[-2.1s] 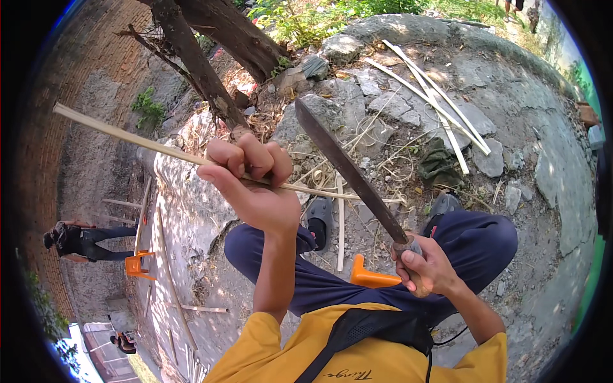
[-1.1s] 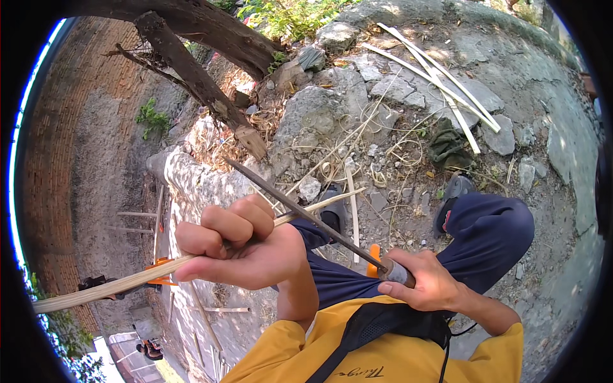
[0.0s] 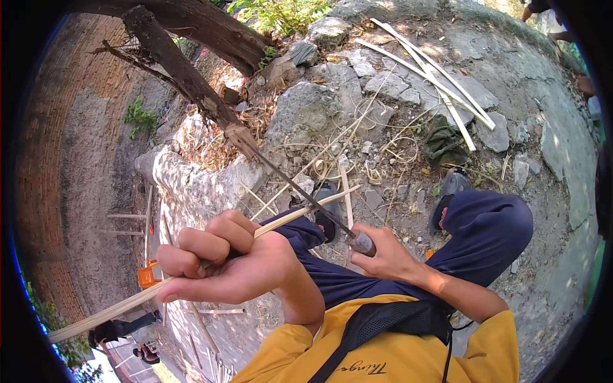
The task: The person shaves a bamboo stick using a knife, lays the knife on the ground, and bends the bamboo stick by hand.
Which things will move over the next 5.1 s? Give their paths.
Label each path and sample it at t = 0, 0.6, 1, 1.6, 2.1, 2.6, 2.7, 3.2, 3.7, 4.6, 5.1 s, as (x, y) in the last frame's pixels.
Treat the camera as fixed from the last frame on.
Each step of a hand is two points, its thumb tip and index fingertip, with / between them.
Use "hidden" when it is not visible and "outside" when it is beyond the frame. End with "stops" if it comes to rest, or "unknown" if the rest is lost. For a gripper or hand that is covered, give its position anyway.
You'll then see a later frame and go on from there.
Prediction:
thin bamboo stick: (168, 284) (164, 288) (161, 281) (247, 256) (250, 260) (251, 257) (246, 257) (246, 255) (244, 251) (247, 256) (240, 252)
long knife with wooden handle: (308, 198) (302, 186) (305, 183) (297, 205) (288, 196) (300, 186) (299, 184) (292, 188) (304, 184) (294, 188) (300, 188)
left hand: (155, 294)/(199, 264) (154, 296)/(196, 265) (154, 290)/(193, 260) (267, 268)/(277, 245) (248, 268)/(287, 248) (239, 267)/(283, 245) (239, 268)/(282, 245) (236, 262)/(277, 242) (235, 260)/(277, 242) (238, 265)/(277, 245) (234, 260)/(274, 242)
right hand: (352, 255)/(353, 243) (337, 244)/(338, 230) (340, 238)/(340, 230) (342, 248)/(344, 236) (335, 250)/(337, 235) (332, 240)/(336, 227) (333, 240)/(337, 227) (334, 240)/(333, 222) (336, 234)/(337, 224) (331, 238)/(332, 226) (330, 232)/(335, 225)

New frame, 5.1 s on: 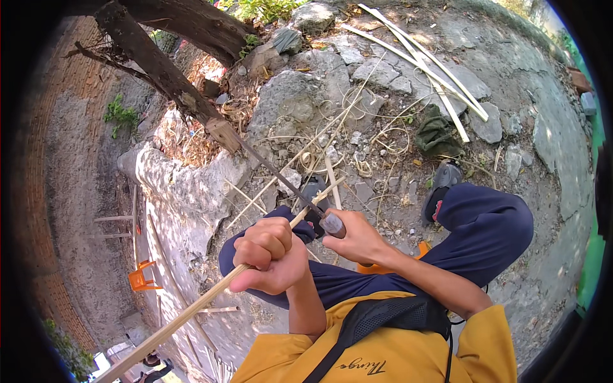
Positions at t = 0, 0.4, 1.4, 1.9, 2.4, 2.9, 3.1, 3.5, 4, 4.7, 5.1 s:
thin bamboo stick: (235, 275) (239, 268) (220, 260) (228, 240) (258, 248) (251, 256) (251, 249) (249, 247) (242, 246) (250, 242) (248, 241)
long knife with wooden handle: (292, 189) (291, 192) (303, 182) (306, 183) (289, 205) (281, 201) (290, 184) (291, 182) (295, 179) (301, 179) (309, 185)
left hand: (230, 287)/(270, 259) (232, 279)/(269, 255) (211, 274)/(244, 250) (233, 225)/(257, 223) (266, 241)/(279, 230) (242, 237)/(274, 236) (239, 231)/(276, 232) (231, 230)/(270, 230) (232, 229)/(270, 229) (232, 225)/(269, 227) (233, 224)/(268, 226)
right hand: (327, 236)/(331, 227) (328, 236)/(332, 229) (323, 221)/(326, 213) (330, 224)/(334, 217) (340, 233)/(338, 223) (327, 238)/(326, 226) (322, 226)/(323, 215) (321, 221)/(321, 209) (319, 215)/(323, 208) (327, 212)/(331, 207) (333, 210)/(336, 206)

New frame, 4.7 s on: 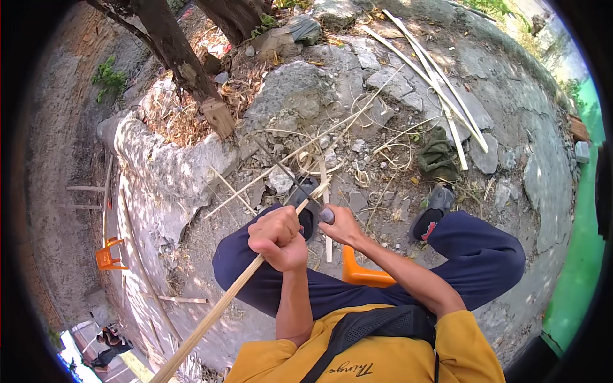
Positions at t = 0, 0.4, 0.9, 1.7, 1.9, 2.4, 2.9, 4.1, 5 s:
thin bamboo stick: (256, 264) (253, 264) (249, 262) (246, 260) (248, 265) (246, 243) (227, 155) (184, 182) (175, 163)
long knife with wooden handle: (297, 183) (303, 189) (314, 186) (320, 185) (322, 187) (331, 184) (367, 202) (378, 220) (376, 222)
left hand: (237, 247)/(274, 245) (238, 245)/(273, 244) (235, 244)/(272, 243) (234, 244)/(271, 242) (238, 246)/(273, 244) (242, 222)/(270, 228) (254, 152)/(286, 174) (220, 186)/(233, 175) (216, 190)/(240, 158)
right hand: (322, 222)/(325, 217) (326, 220)/(329, 215) (326, 212)/(330, 208) (333, 215)/(338, 213) (339, 219)/(345, 219) (354, 222)/(361, 220) (377, 232)/(378, 236) stops

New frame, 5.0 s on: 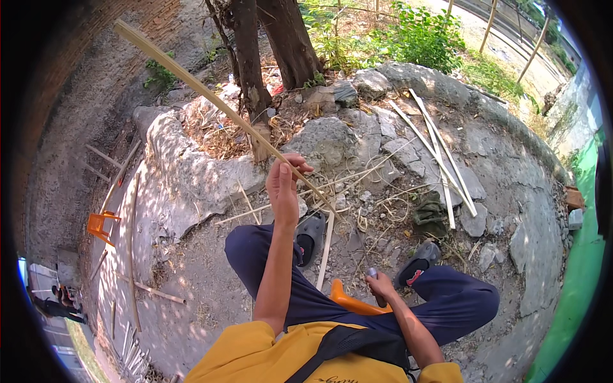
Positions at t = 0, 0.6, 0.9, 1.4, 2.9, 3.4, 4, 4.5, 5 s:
thin bamboo stick: (261, 139) (271, 110) (294, 96) (284, 86) (379, 121) (407, 189) (441, 216) (413, 219) (407, 238)
long knife with wooden handle: (369, 263) (372, 253) (379, 243) (398, 222) (375, 186) (372, 183) (383, 183) (381, 190) (362, 185)
left hand: (282, 163)/(299, 154) (279, 117)/(317, 94) (298, 96)/(342, 93) (277, 97)/(307, 98) outside/(410, 28) outside/(382, 59) (236, 20)/(420, 117) (106, 165)/(357, 152) (92, 264)/(344, 261)
right hand: (367, 274)/(370, 280) (368, 268)/(370, 273) (376, 261)/(377, 264) (395, 263)/(395, 260) (379, 281)/(371, 275) (378, 285)/(364, 280) (389, 289)/(368, 293) (387, 288)/(365, 294) (372, 276)/(353, 281)

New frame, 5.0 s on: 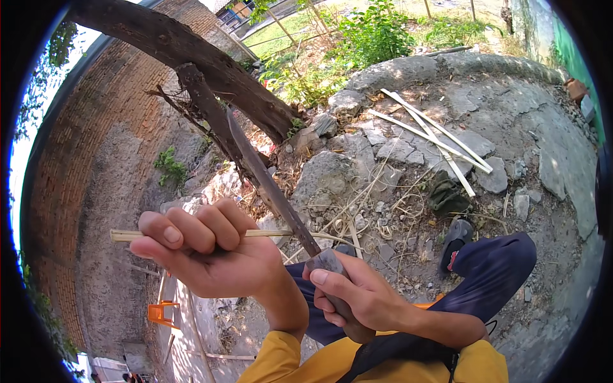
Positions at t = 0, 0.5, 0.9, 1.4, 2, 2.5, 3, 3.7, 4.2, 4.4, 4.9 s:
thin bamboo stick: (259, 233) (253, 237) (255, 243) (252, 240) (244, 240) (240, 243) (238, 236) (234, 256) (249, 278) (255, 290) (277, 288)
long knife with wooden handle: (285, 208) (278, 210) (278, 211) (286, 212) (270, 218) (289, 221) (286, 219) (286, 242) (305, 235) (307, 244) (289, 269)
left hand: (134, 249)/(177, 238) (131, 257)/(171, 248) (131, 260)/(173, 253) (130, 254)/(168, 247) (125, 255)/(163, 249) (124, 258)/(159, 253) (125, 257)/(161, 249) (150, 230)/(156, 169) (215, 279)/(232, 255) (214, 324)/(234, 286) (220, 339)/(250, 311)
right hand: (316, 271)/(315, 280) (313, 267)/(306, 278) (317, 273)/(310, 280) (316, 266)/(313, 275) (302, 262)/(302, 278) (319, 256)/(316, 274) (314, 263)/(317, 277) (310, 285)/(318, 292) (338, 286)/(334, 286) (353, 297)/(350, 294) (350, 317)/(343, 306)

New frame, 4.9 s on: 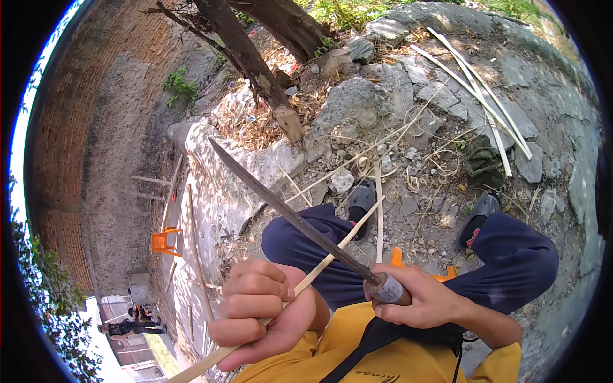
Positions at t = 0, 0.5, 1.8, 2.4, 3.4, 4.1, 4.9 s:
thin bamboo stick: (302, 286) (325, 268) (309, 273) (309, 254) (306, 238) (312, 243) (347, 238)
long knife with wooden handle: (311, 233) (273, 258) (299, 231) (291, 229) (307, 207) (351, 189) (312, 263)
left hand: (222, 362)/(261, 321) (242, 373)/(270, 330) (226, 373)/(262, 329) (220, 339)/(261, 302) (208, 322)/(253, 283) (267, 310)/(277, 257) (296, 334)/(341, 312)
right hand: (380, 310)/(372, 290) (362, 322)/(359, 296) (356, 289)/(356, 275) (354, 286)/(355, 269) (363, 264)/(362, 252) (390, 251)/(387, 235) (381, 289)/(377, 267)

